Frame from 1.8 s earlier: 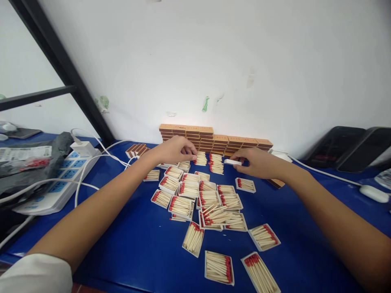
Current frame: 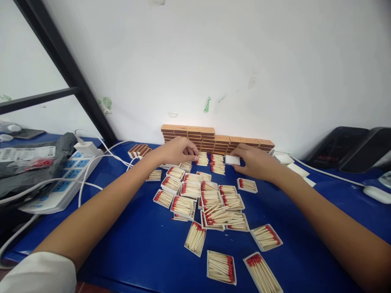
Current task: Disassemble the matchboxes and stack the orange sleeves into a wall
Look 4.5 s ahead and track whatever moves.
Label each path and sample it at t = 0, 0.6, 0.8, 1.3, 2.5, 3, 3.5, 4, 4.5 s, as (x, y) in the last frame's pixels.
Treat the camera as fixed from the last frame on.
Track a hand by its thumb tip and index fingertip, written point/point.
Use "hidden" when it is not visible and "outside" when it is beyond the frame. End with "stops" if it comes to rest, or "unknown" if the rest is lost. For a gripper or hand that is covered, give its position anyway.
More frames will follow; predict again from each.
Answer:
white matchbox tray: (232, 160) (236, 159) (253, 156) (284, 158) (284, 158) (284, 158) (284, 158) hidden hidden
white matchbox tray: (247, 186) (247, 186) (247, 186) (247, 186) (233, 168) (233, 165) (233, 166) (256, 154) hidden
right hand: (235, 165)/(232, 159) (237, 163)/(239, 156) (256, 162)/(258, 156) (253, 191)/(251, 179) (235, 168)/(239, 177) (237, 160)/(233, 158) (234, 171)/(230, 163) (256, 160)/(256, 156) (245, 190)/(239, 182)

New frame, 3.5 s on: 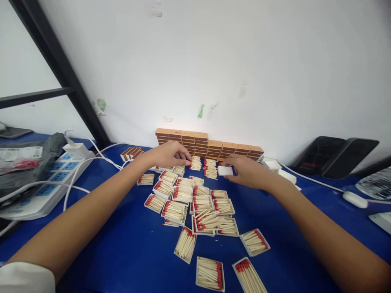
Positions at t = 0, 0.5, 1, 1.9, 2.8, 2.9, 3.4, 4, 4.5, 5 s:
white matchbox tray: (225, 171) (247, 160) hidden hidden hidden hidden hidden hidden hidden hidden
white matchbox tray: (224, 207) (224, 207) (224, 207) (227, 199) (232, 191) (232, 190) (232, 192) (233, 192) (233, 192) (229, 182)
left hand: (190, 164)/(191, 162) (190, 164)/(191, 161) (189, 163)/(190, 160) (190, 163)/(191, 161) (189, 163)/(190, 161) (189, 163)/(190, 161) (184, 163)/(185, 161) (169, 162)/(171, 160) (170, 163)/(174, 163) (171, 165)/(176, 165)
right hand: (226, 176)/(222, 168) (247, 166)/(247, 161) (235, 195)/(230, 187) (231, 206)/(231, 195) (227, 188)/(230, 186) (227, 187)/(231, 188) (227, 181)/(229, 183) (228, 178)/(229, 181) (235, 196)/(235, 189) (230, 185)/(228, 182)

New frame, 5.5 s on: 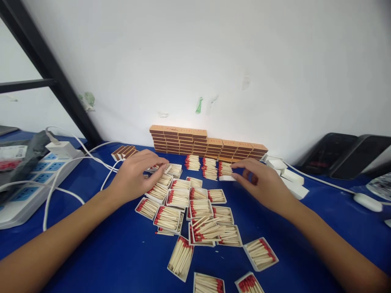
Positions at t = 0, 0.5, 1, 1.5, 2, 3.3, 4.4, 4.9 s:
white matchbox tray: (227, 177) (227, 170) (232, 181) (231, 181) (231, 186) (230, 187) (228, 176) (245, 166)
right hand: (235, 174)/(231, 170) (233, 163)/(230, 163) (231, 163)/(230, 165) (236, 189)/(236, 179) (233, 190)/(237, 183) (228, 190)/(226, 185) (231, 181)/(227, 171) (245, 172)/(246, 163)

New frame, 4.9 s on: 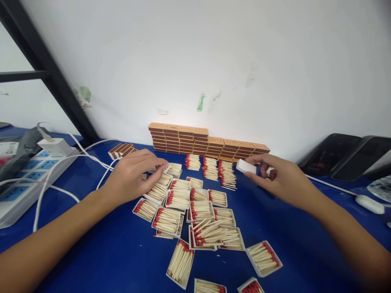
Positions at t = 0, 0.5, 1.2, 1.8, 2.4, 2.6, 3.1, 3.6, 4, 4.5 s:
white matchbox tray: (246, 167) hidden hidden hidden hidden (256, 173) stops
white matchbox tray: (218, 198) (218, 198) (218, 198) (218, 198) (218, 198) (218, 198) (213, 188) (209, 186) (210, 183) (210, 175)
right hand: (246, 173)/(247, 164) (231, 184)/(235, 178) (232, 174)/(232, 174) (233, 170)/(232, 174) (228, 179)/(228, 179) (223, 192)/(222, 187) (212, 191)/(210, 188) (207, 191)/(207, 184) (208, 185)/(206, 182) (211, 174)/(208, 172)

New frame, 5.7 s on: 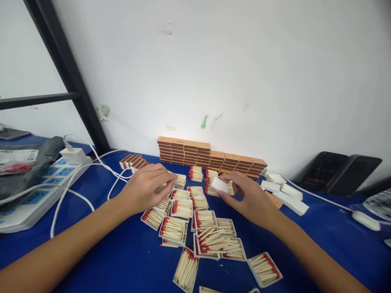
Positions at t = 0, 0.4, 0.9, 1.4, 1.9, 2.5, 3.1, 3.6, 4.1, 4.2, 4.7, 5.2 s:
white matchbox tray: (220, 186) (274, 176) (276, 176) (276, 176) (276, 176) hidden hidden hidden hidden hidden hidden hidden
white matchbox tray: (225, 226) (225, 226) (225, 226) (225, 226) (225, 226) (236, 206) (236, 200) (232, 193) (232, 193) (232, 193) (241, 188) hidden
right hand: (222, 191)/(220, 180) (272, 178)/(269, 175) (271, 184)/(275, 184) (261, 200)/(263, 198) (232, 226)/(224, 216) (240, 201)/(238, 203) (238, 204)/(232, 202) (237, 191)/(233, 186) (237, 199)/(230, 189) (237, 198)/(231, 188) (246, 193)/(242, 182) (235, 208)/(238, 205)

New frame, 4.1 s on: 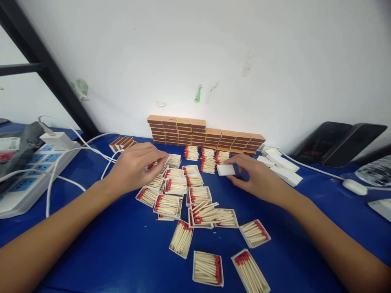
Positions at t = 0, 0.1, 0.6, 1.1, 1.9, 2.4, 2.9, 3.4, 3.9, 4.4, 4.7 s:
white matchbox tray: (225, 170) (226, 170) (235, 164) hidden hidden hidden hidden hidden hidden hidden hidden
white matchbox tray: (226, 218) (226, 218) (226, 218) (226, 218) (229, 201) (229, 189) (230, 182) (228, 180) (229, 180) (239, 170) hidden
right hand: (230, 175)/(224, 166) (230, 174)/(225, 165) (239, 169)/(236, 159) (228, 183)/(231, 180) (228, 207)/(228, 200) (229, 195)/(229, 188) (229, 186)/(226, 180) (228, 175)/(229, 169) (230, 185)/(228, 178) (241, 175)/(242, 166) (252, 176)/(252, 168)

